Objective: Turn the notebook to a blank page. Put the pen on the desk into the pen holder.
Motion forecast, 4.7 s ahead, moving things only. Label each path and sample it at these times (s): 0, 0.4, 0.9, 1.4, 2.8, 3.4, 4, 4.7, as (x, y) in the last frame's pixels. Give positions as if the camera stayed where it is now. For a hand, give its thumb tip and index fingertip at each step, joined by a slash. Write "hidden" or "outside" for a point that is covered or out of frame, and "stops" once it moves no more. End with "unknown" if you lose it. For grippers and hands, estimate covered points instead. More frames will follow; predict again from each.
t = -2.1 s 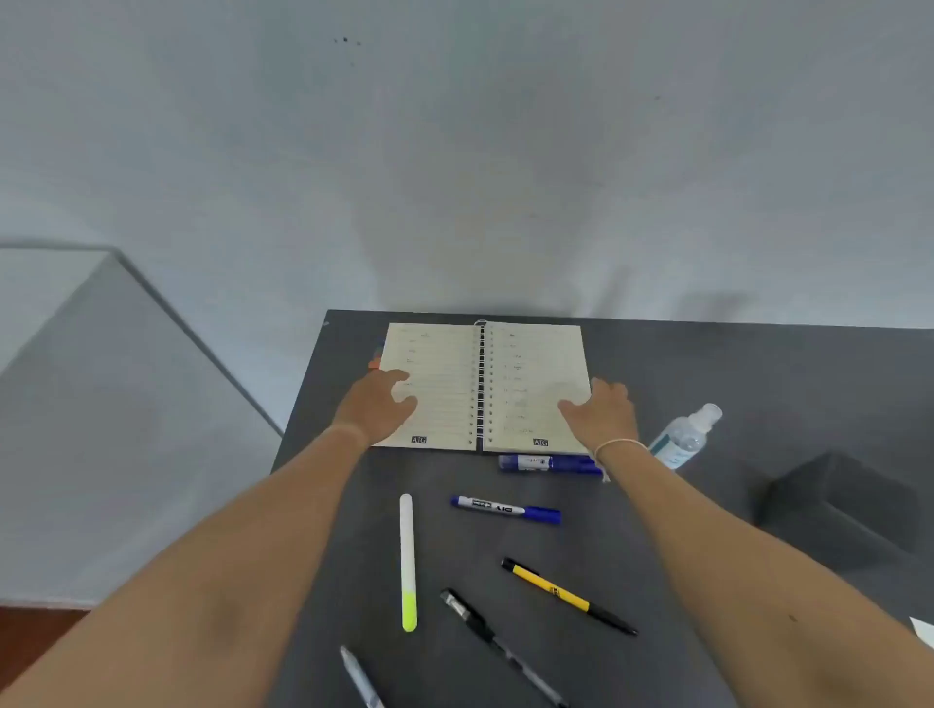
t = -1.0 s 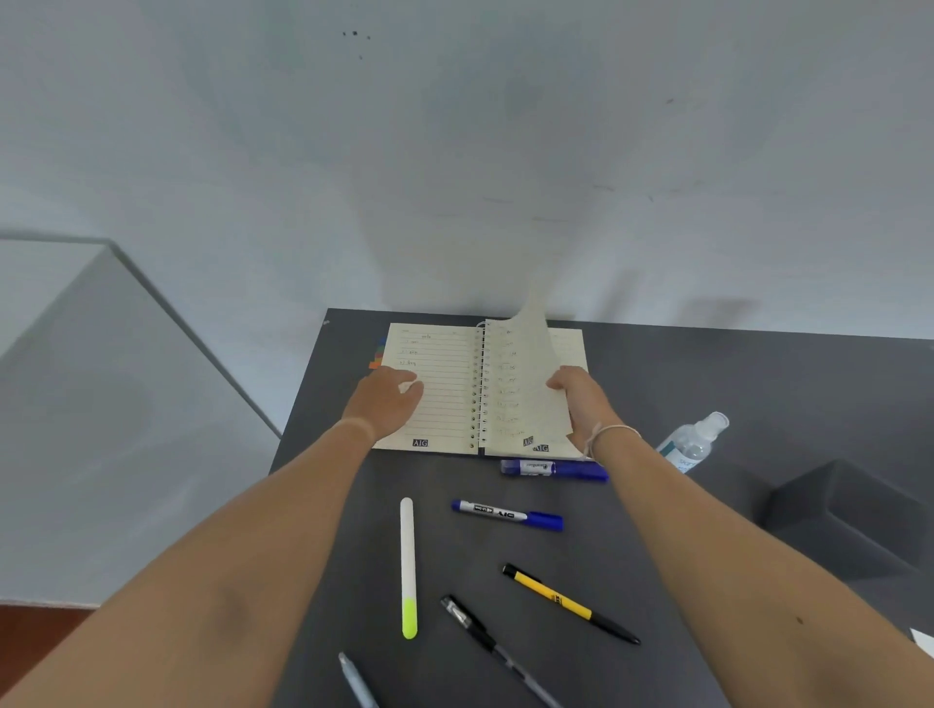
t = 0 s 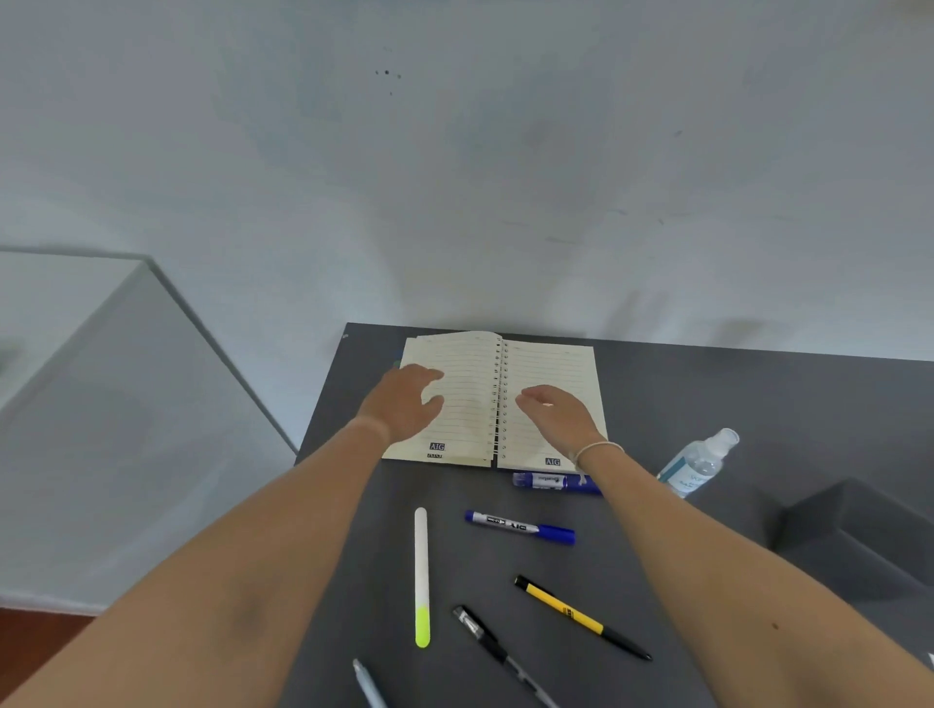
thick blue marker: (559, 482) (559, 482) (559, 482) (546, 505) (662, 469) (889, 436) outside (863, 509)
blue and white marker: (521, 527) (521, 527) (521, 527) (521, 527) (642, 467) (892, 421) outside (914, 530)
white and yellow highlighter: (422, 577) (422, 577) (422, 577) (423, 574) (556, 583) (707, 418) (852, 476) (841, 520)
yellow and black pen: (582, 619) (582, 619) (582, 619) (582, 619) (585, 611) (730, 426) (881, 463) (866, 522)
left hand: (439, 398)/(439, 375) (440, 438)/(447, 415) (416, 480)/(416, 459) (436, 558)/(408, 554) (579, 619)/(580, 598) (729, 439)/(738, 456) (907, 487)/(923, 476) (859, 470)/(882, 460)
right hand: (519, 395)/(519, 395) (542, 435)/(541, 425) (557, 472)/(554, 460) (562, 506)/(559, 491) (665, 493)/(677, 496) (877, 409)/(889, 430) outside outside

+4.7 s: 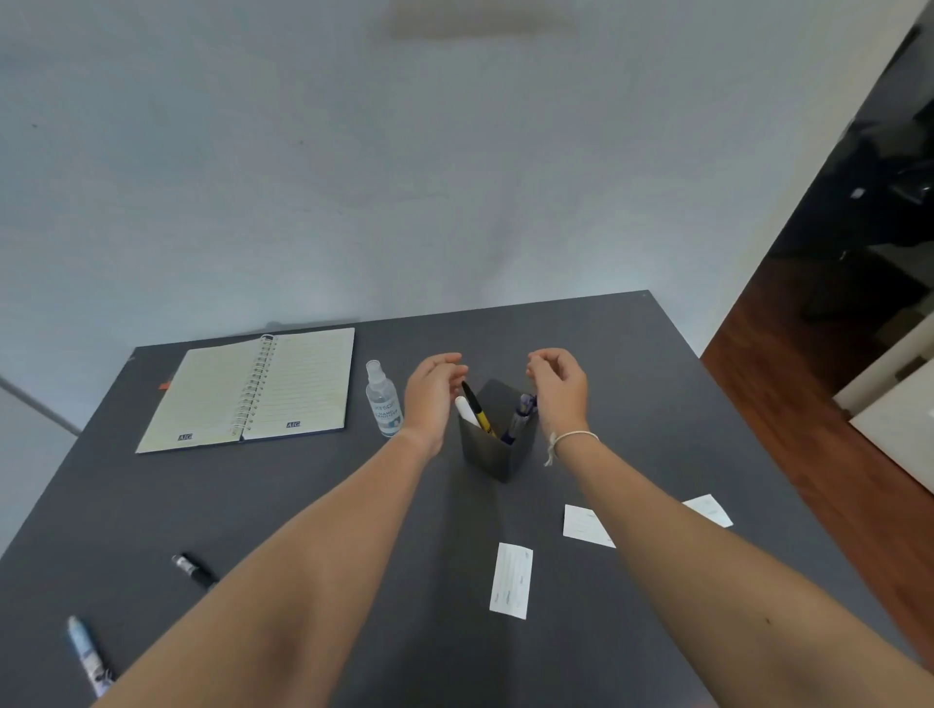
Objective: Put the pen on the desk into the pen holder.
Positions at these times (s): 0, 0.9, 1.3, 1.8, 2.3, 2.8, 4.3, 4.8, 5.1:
black and clear pen: (204, 578) (204, 578) (204, 578) (204, 578) (204, 578) (233, 585) (533, 388) (469, 268) (469, 268)
light blue pen: (95, 666) (95, 666) (95, 666) (95, 666) (95, 666) (112, 663) (485, 381) (464, 277) (464, 277)
left hand: (452, 370)/(465, 359) (458, 420)/(479, 421) (446, 422)/(462, 415) (371, 420)/(385, 412) (135, 545)/(167, 528) (69, 694)/(126, 653) (476, 388)/(470, 375) (425, 406)/(437, 391) (450, 447)/(457, 420)
right hand: (538, 362)/(530, 362) (518, 466)/(512, 437) (523, 457)/(516, 432) (536, 395)/(532, 369) (291, 501)/(287, 474) (220, 605)/(228, 572) (528, 370)/(528, 354) (544, 438)/(538, 418) (505, 468)/(515, 439)

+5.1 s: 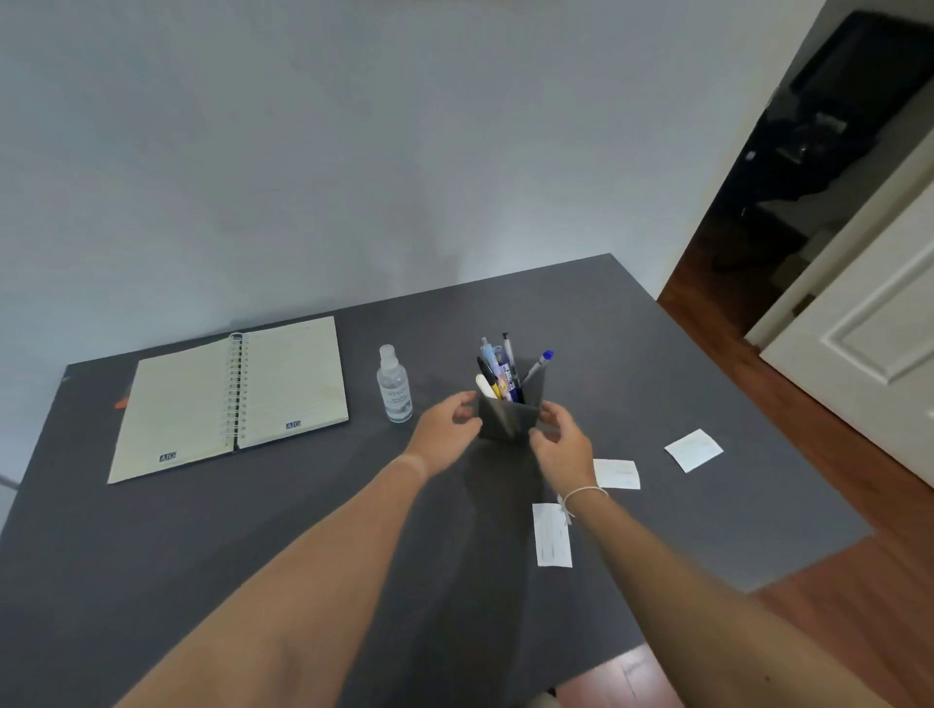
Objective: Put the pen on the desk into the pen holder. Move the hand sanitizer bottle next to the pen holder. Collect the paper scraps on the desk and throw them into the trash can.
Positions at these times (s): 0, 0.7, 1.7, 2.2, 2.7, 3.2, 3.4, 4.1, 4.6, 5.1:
black mesh pen holder: (509, 406) (501, 329) (470, 284) stops
hand sanitizer bottle: (394, 385) (394, 385) (394, 385) (394, 385) (393, 385) (492, 325) (528, 296) (512, 271) stops
left hand: (477, 422)/(475, 395) (493, 343)/(495, 324) (472, 310)/(449, 292) (450, 400)/(436, 377) (356, 494)/(347, 468) (435, 414)/(427, 391) (474, 386)/(462, 364) (473, 379)/(459, 362) (507, 436)/(493, 417) (566, 540)/(545, 492)
right hand: (533, 433)/(536, 405) (532, 331)/(526, 311) (505, 305)/(499, 276) (474, 344)/(462, 316) (385, 390)/(382, 370) (487, 324)/(489, 310) (523, 291)/(525, 278) (517, 275)/(524, 250) (553, 367)/(548, 348) (607, 471)/(602, 445)

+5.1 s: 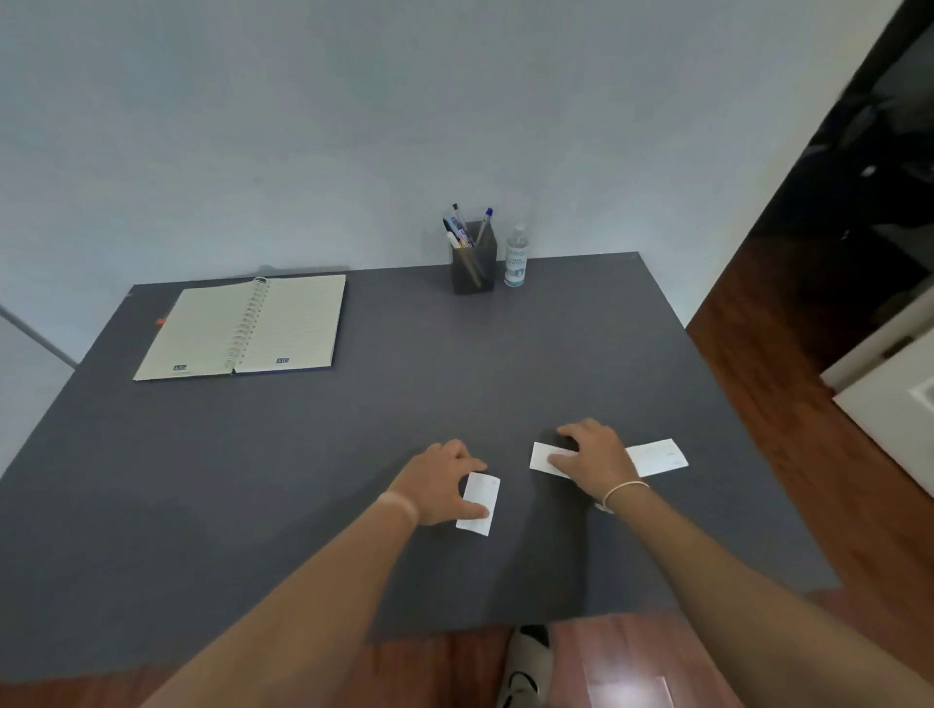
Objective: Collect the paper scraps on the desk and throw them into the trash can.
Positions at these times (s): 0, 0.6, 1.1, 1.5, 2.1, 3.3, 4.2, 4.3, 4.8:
white paper scrap: (477, 504) (468, 516) (480, 500) (493, 481) (505, 464) (596, 433) (636, 328) (647, 325) (694, 302)
white paper scrap: (555, 460) (552, 469) (544, 469) (542, 471) (518, 458) (602, 426) (639, 326) (650, 322) (696, 301)
white paper scrap: (657, 457) (657, 457) (657, 457) (657, 457) (657, 457) (656, 420) (642, 330) (652, 325) (693, 302)
left hand: (485, 508)/(484, 463) (461, 505)/(468, 489) (461, 484)/(479, 474) (467, 476)/(482, 463) (485, 452)/(494, 448) (568, 427)/(571, 422) (618, 329)/(623, 325) (627, 326)/(632, 323) (669, 310)/(662, 307)
right hand: (551, 456)/(557, 433) (556, 480)/(566, 462) (562, 476)/(564, 463) (557, 489)/(558, 478) (539, 461)/(527, 448) (633, 420)/(648, 421) (649, 334)/(641, 334) (656, 329)/(650, 327) (691, 311)/(686, 303)

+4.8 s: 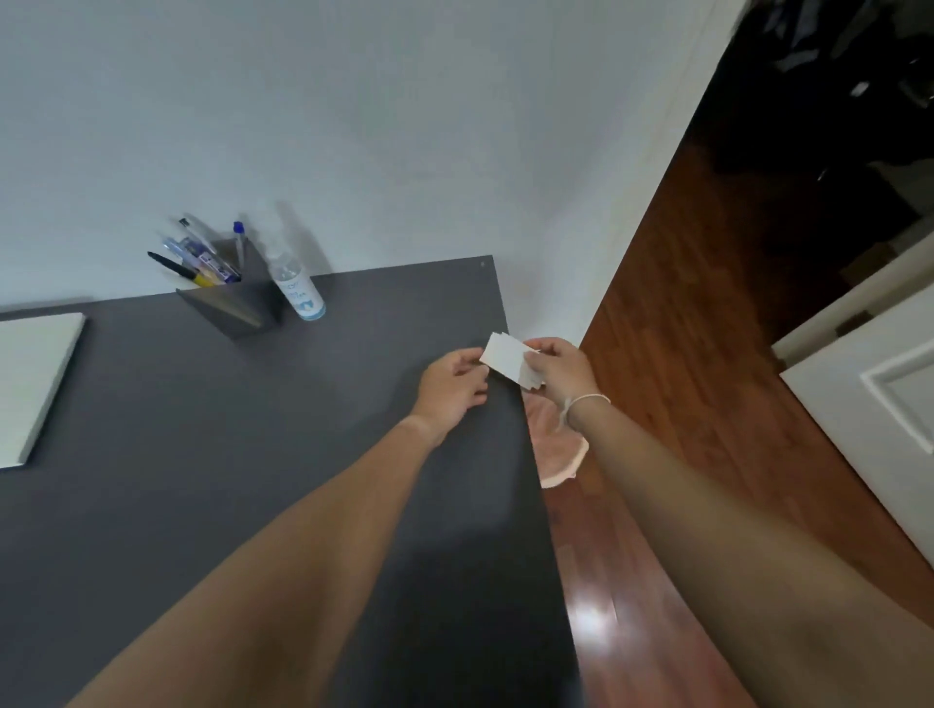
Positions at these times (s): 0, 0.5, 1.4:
white paper scrap: (512, 361) (550, 385) (543, 431)
white paper scrap: (512, 361) (550, 385) (543, 431)
white paper scrap: (512, 359) (550, 385) (543, 431)
left hand: (483, 368)/(486, 355) (502, 395)/(495, 371) (481, 397)/(473, 371)
right hand: (528, 358)/(521, 348) (559, 387)/(554, 374) (531, 340)/(528, 335)

